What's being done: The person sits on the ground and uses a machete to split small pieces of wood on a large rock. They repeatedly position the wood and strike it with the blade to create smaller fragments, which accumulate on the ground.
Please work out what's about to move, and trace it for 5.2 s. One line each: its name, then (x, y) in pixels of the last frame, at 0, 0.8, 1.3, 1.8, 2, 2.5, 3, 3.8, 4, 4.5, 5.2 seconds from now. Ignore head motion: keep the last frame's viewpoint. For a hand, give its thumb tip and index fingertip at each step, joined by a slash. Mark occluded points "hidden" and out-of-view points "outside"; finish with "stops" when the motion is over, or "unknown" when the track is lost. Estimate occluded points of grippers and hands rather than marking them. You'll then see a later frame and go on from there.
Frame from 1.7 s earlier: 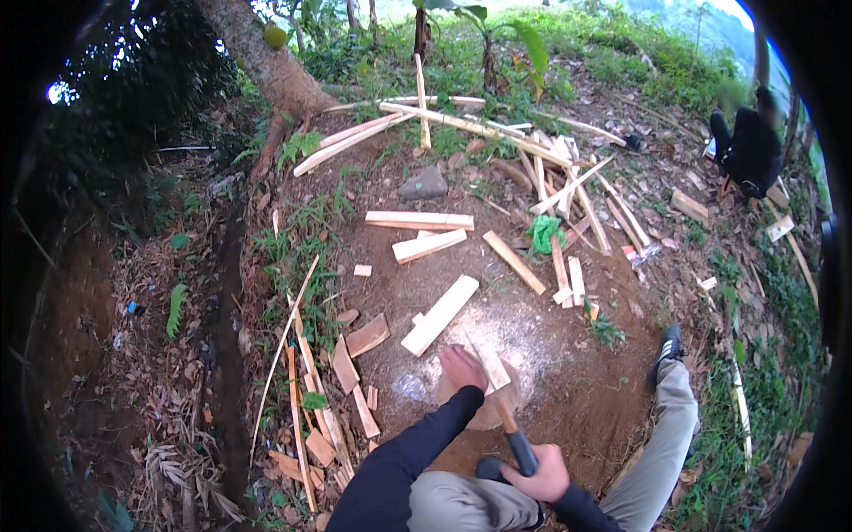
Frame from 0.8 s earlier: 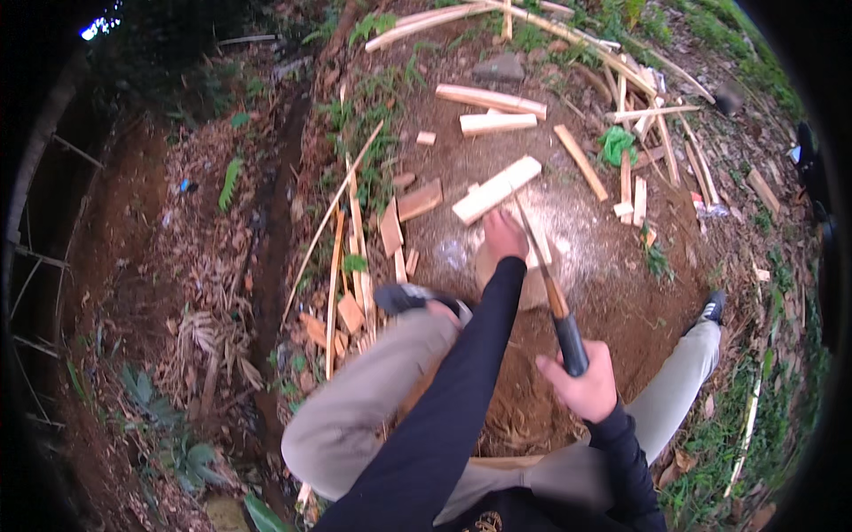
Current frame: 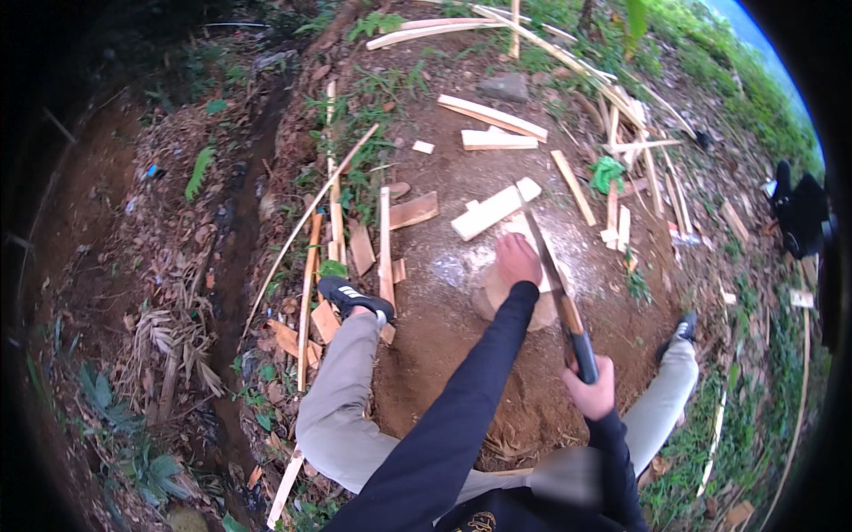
hand saw with wood and black handle: (563, 301) (563, 299) (579, 320) (572, 319) (575, 309) (558, 320) (539, 349) (568, 316) (566, 329) (558, 329) (545, 322)
left hand: (519, 237)/(517, 240) (517, 235)/(516, 237) (516, 236)/(514, 238) (535, 236)/(533, 241) (540, 232)/(537, 237) (536, 238)/(533, 240) (533, 245)/(530, 250) (524, 239)/(523, 243) (528, 243)/(525, 248) (528, 240)/(524, 246) (511, 248)/(512, 243)
right hand: (562, 378)/(577, 387) (555, 365)/(572, 373) (573, 389)/(586, 395) (561, 379)/(573, 383) (574, 377)/(584, 378) (531, 398)/(539, 407) (503, 412)/(515, 418) (560, 396)/(572, 401) (554, 411)/(569, 412) (542, 408)/(553, 415) (526, 387)/(544, 397)

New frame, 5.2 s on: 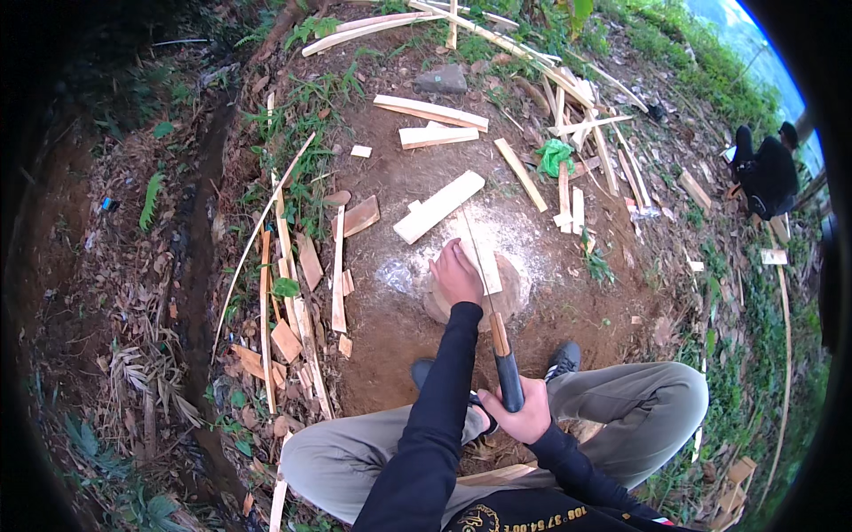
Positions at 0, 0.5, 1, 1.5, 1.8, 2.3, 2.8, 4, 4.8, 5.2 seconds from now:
hand saw with wood and black handle: (497, 326) (506, 334) (519, 307) (514, 311) (514, 327) (514, 326) (497, 297) (496, 282) stops
right hand: (484, 395)/(504, 402) (502, 401)/(517, 415) (526, 377)/(540, 386) (522, 380)/(539, 386) (524, 398)/(538, 405) (520, 394)/(535, 401) (501, 364)/(520, 371) (500, 350)/(515, 356) stops

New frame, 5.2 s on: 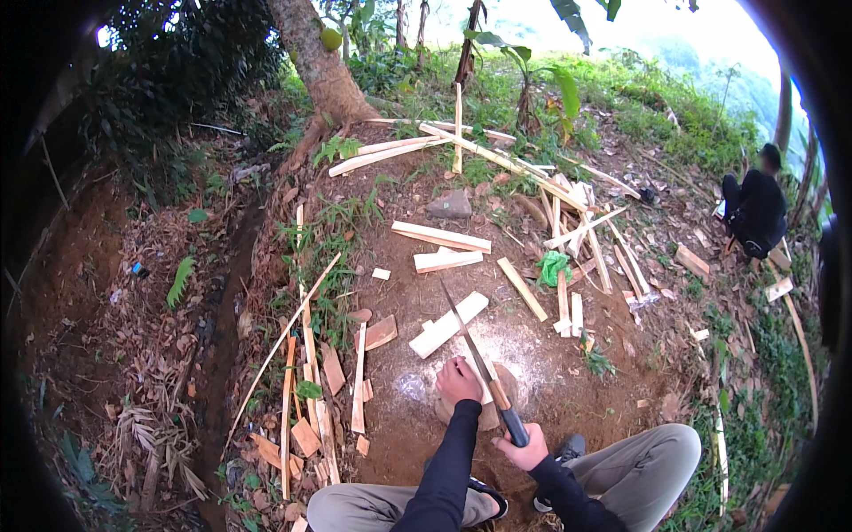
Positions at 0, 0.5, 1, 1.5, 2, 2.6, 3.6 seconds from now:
right hand: (496, 441)/(511, 446) (494, 442)/(510, 448) (501, 430)/(515, 437) (505, 431)/(520, 436) (515, 441)/(529, 446) (516, 449)/(531, 453) (513, 454)/(530, 458)

